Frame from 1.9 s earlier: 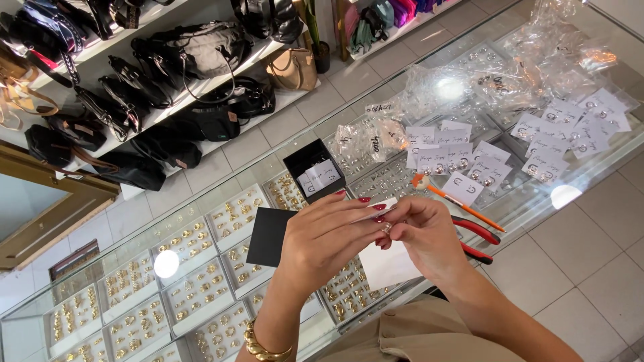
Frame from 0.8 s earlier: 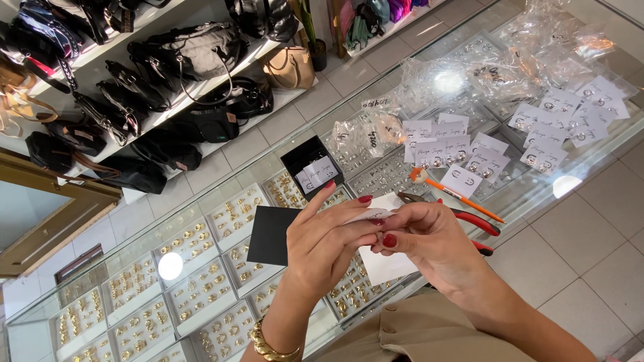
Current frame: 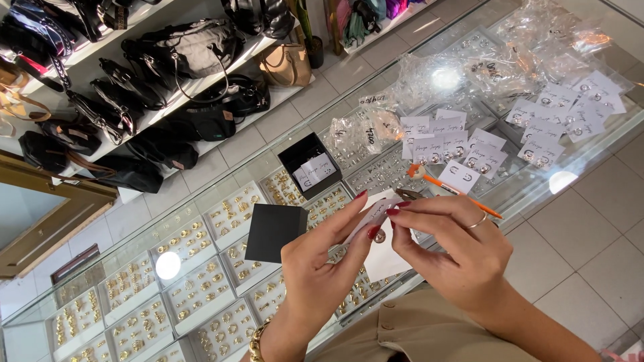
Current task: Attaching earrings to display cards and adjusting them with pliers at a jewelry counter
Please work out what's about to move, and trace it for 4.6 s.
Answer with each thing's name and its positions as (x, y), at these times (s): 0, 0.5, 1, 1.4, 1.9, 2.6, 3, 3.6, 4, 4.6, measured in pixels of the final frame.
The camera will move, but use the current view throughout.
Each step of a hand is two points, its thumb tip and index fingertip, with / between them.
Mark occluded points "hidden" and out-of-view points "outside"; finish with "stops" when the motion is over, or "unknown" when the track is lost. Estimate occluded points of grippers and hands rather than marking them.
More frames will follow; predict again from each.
white display card with silver ball earrings: (374, 216) (394, 219) (408, 253) (411, 261) (421, 272) (436, 282) (424, 290) (398, 230) (367, 195) (447, 213)
left hand: (373, 229)/(364, 199) (374, 239)/(387, 225) (397, 278)/(413, 266) (395, 283)/(412, 274) (410, 305)/(420, 282) (386, 261)/(383, 254) (389, 266)/(379, 257) (400, 285)/(388, 206) (349, 200)/(352, 209) (359, 206)/(363, 196)
right hand: (399, 212)/(396, 215) (402, 220)/(412, 219) (425, 240)/(451, 260) (423, 256)/(457, 275) (437, 271)/(470, 288) (449, 254)/(469, 267) (421, 278)/(466, 281) (409, 219)/(443, 229) (390, 222)/(432, 202) (463, 205)/(459, 198)

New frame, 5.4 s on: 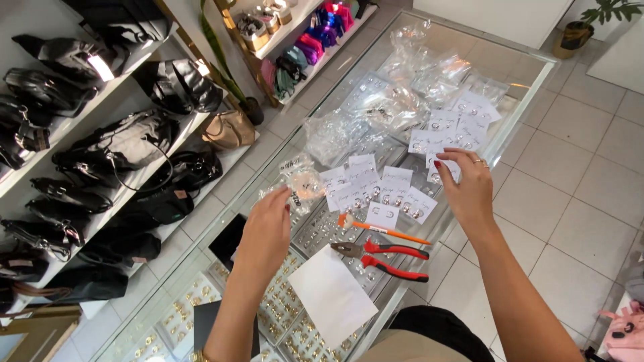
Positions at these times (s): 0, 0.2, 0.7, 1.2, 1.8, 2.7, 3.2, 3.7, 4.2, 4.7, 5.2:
small clear bag marked 3200: hidden hidden hidden hidden (325, 133) (262, 310) (262, 329) (272, 322) (271, 331) (272, 333) (274, 325)
small clear bag marked 3200: hidden hidden hidden hidden hidden (308, 260) (290, 278) stops
left hand: (284, 211)/(290, 193) (300, 156)/(309, 149) (362, 140)/(374, 111) (372, 134)/(371, 115) (340, 136)/(330, 118) (272, 330)/(234, 306) outside/(218, 333) outside/(236, 327) outside/(226, 344) (266, 355)/(251, 335) (276, 341)/(273, 332)
right hand: (440, 164)/(437, 155) (439, 120)/(436, 109) (412, 96)/(411, 99) (402, 97)/(402, 100) (411, 95)/(415, 97) (309, 271)/(309, 265) (293, 277)/(285, 262) (384, 244)/(375, 239) (383, 244)/(385, 240) (389, 243)/(385, 238) (381, 266)/(376, 260)

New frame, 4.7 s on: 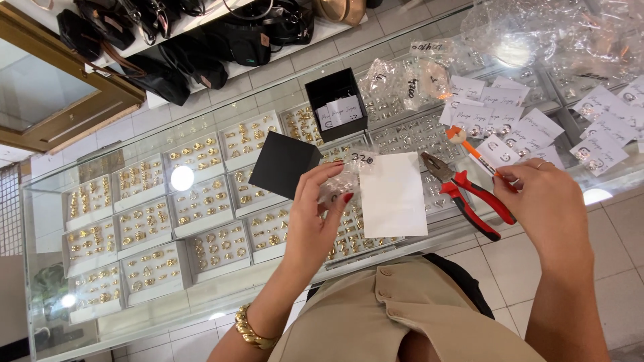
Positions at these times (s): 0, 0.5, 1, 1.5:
orange pen with fox topper: (482, 161) (500, 174) (484, 180) (468, 176)
left hand: (344, 197)/(342, 171) (340, 197)/(343, 188) (396, 202)/(394, 184) (386, 198)/(376, 177)
right hand: (502, 180)/(500, 173) (486, 194)/(484, 186) (430, 190)/(432, 187) (402, 169)/(409, 168)

